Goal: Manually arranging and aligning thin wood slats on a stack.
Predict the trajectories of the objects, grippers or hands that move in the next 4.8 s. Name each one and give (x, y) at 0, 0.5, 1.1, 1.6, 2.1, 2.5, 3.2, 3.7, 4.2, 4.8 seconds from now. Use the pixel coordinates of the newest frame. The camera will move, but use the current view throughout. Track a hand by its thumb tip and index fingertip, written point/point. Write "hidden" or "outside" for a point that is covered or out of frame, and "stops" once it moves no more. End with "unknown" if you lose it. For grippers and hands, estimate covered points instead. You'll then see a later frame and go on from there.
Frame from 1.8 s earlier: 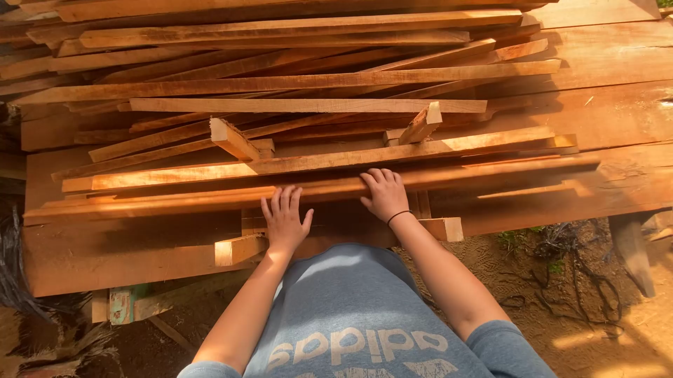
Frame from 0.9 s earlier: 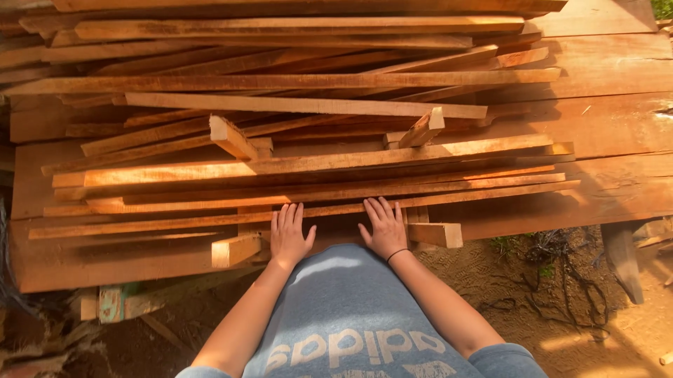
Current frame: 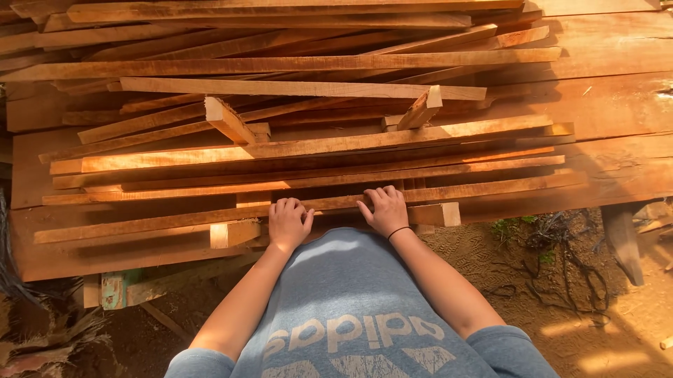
left hand: (314, 211)/(302, 220) (302, 216)/(297, 204) (307, 199)/(298, 206) (304, 216)/(296, 204) (307, 223)/(301, 211) (300, 197)/(290, 176) (304, 205)/(294, 194) (300, 202)/(291, 188) (304, 193)/(292, 191) (303, 195)/(293, 186)
right hand: (359, 203)/(367, 192) (366, 214)/(370, 198) (357, 200)/(368, 201) (364, 211)/(369, 195) (361, 220)/(362, 204) (364, 197)/(374, 171) (363, 201)/(374, 186) (367, 197)/(371, 182) (361, 188)/(369, 184) (360, 193)/(369, 180)

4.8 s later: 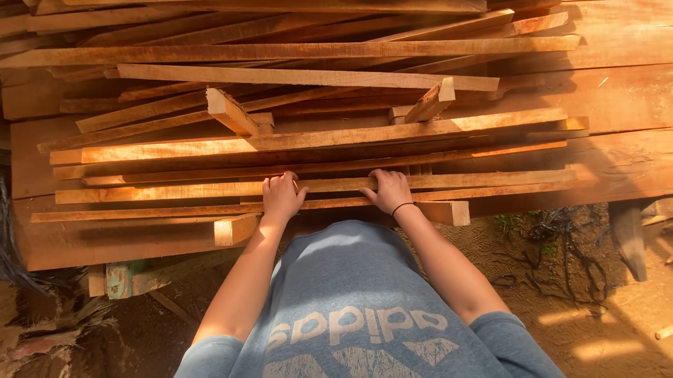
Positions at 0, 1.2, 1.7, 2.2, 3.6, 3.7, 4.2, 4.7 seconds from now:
thin orange wood slat: (325, 167) (325, 167) (325, 167) (325, 167) (325, 167) (325, 167) (323, 181) (322, 184)
left hand: (304, 190)/(294, 181) (304, 213)/(298, 190) (301, 212)/(296, 191) (301, 213)/(296, 192) (312, 202)/(304, 184) (304, 196)/(296, 175) (297, 189)/(282, 177) (296, 191)/(285, 181)
right hand: (363, 189)/(372, 176) (366, 208)/(366, 183) (367, 207)/(366, 186) (369, 207)/(366, 185) (362, 204)/(368, 175) (363, 194)/(376, 166) (367, 185)/(381, 177) (368, 186)/(378, 174)

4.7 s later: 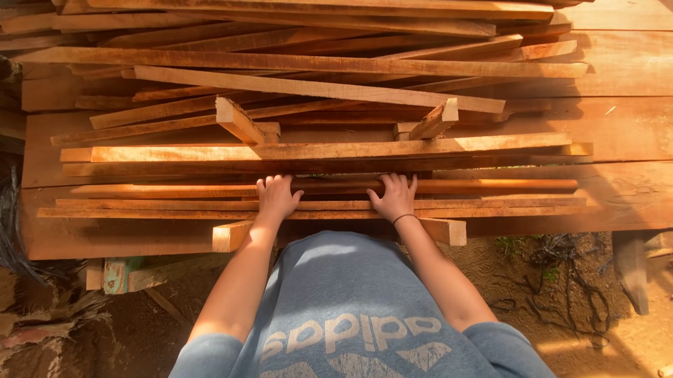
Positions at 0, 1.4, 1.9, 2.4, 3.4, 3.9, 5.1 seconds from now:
light tan wood slat: (329, 150) (329, 150) (329, 150) (326, 143) (331, 208) (326, 210) (336, 207)
left hand: (299, 193)/(289, 182) (308, 195)/(300, 190) (312, 182)/(301, 167) (305, 157)/(301, 141) (302, 218)/(307, 205) (303, 221)/(304, 208) (313, 220)/(312, 197)
right hand: (370, 191)/(381, 181) (362, 203)/(367, 188) (364, 179)/(377, 164) (368, 157)/(376, 137) (373, 216)/(373, 205) (374, 218)/(377, 205) (367, 221)/(372, 200)

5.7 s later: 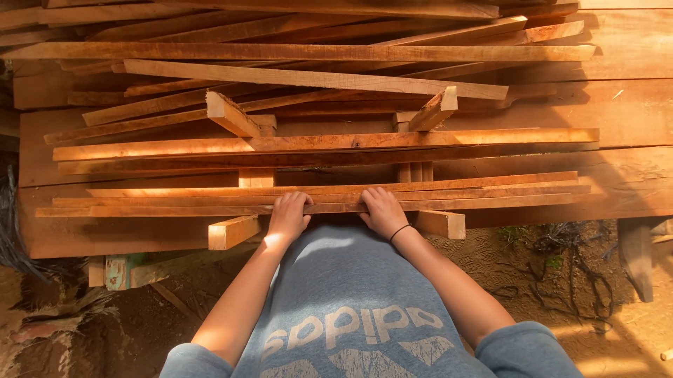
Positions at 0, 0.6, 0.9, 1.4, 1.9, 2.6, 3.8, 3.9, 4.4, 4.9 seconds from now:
long orange wood slat with a knot: (326, 142) (326, 142) (326, 142) (324, 152) (324, 168) (318, 173) (324, 189) (324, 189) (331, 192) (321, 198)
left hand: (308, 218)/(310, 204) (305, 174)/(298, 163) (312, 177)/(299, 149) (315, 176)/(295, 151) (310, 176)/(297, 168) (310, 177)/(300, 170) (306, 185)/(301, 187) (307, 184)/(303, 184) (316, 196)/(309, 184) (318, 197)/(312, 187)
right hand: (363, 217)/(363, 202) (361, 171)/(369, 156) (360, 170)/(374, 140) (356, 173)/(374, 143) (363, 172)/(372, 166) (357, 179)/(364, 168) (353, 196)/(362, 185) (352, 195)/(363, 184) (351, 191)/(361, 186) (343, 200)/(358, 186)

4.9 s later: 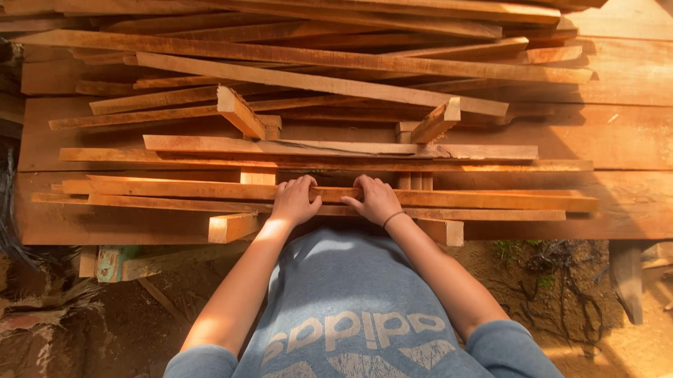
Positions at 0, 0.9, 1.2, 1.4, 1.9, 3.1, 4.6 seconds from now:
long orange wood slat with a knot: (329, 194) (326, 198) (324, 195) (329, 194) (327, 177) stops
left hand: (319, 198)/(313, 188) (324, 219)/(315, 196) (324, 212)/(313, 193) (320, 200)/(313, 190) (315, 182)/(312, 171) (316, 185)/(306, 166) (313, 181)/(305, 170)
right hand: (344, 202)/(359, 188) (345, 215)/(353, 197) (347, 207)/(352, 194) (348, 201)/(351, 190) (346, 182)/(350, 173) (354, 185)/(362, 169) (353, 183)/(354, 171)

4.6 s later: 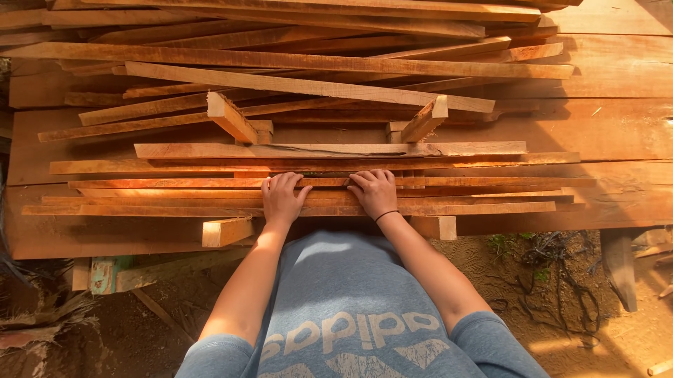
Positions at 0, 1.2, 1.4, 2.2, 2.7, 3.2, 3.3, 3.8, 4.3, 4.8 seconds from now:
long orange wood slat with a knot: (328, 182) (319, 179) (318, 180) (324, 186) (322, 194) (320, 202) stops
left hand: (310, 187)/(301, 176) (305, 186)/(302, 175) (307, 187)/(301, 175) (309, 185)/(301, 176) (308, 187)/(301, 187) (303, 189)/(299, 195) (300, 180)/(297, 185) stops
right hand: (349, 187)/(351, 176) (351, 183)/(352, 173) (351, 185)/(355, 174) (349, 189)/(361, 177) (350, 201)/(361, 184) (353, 198)/(360, 199) (357, 185)/(364, 189) (354, 184)/(370, 183) stops

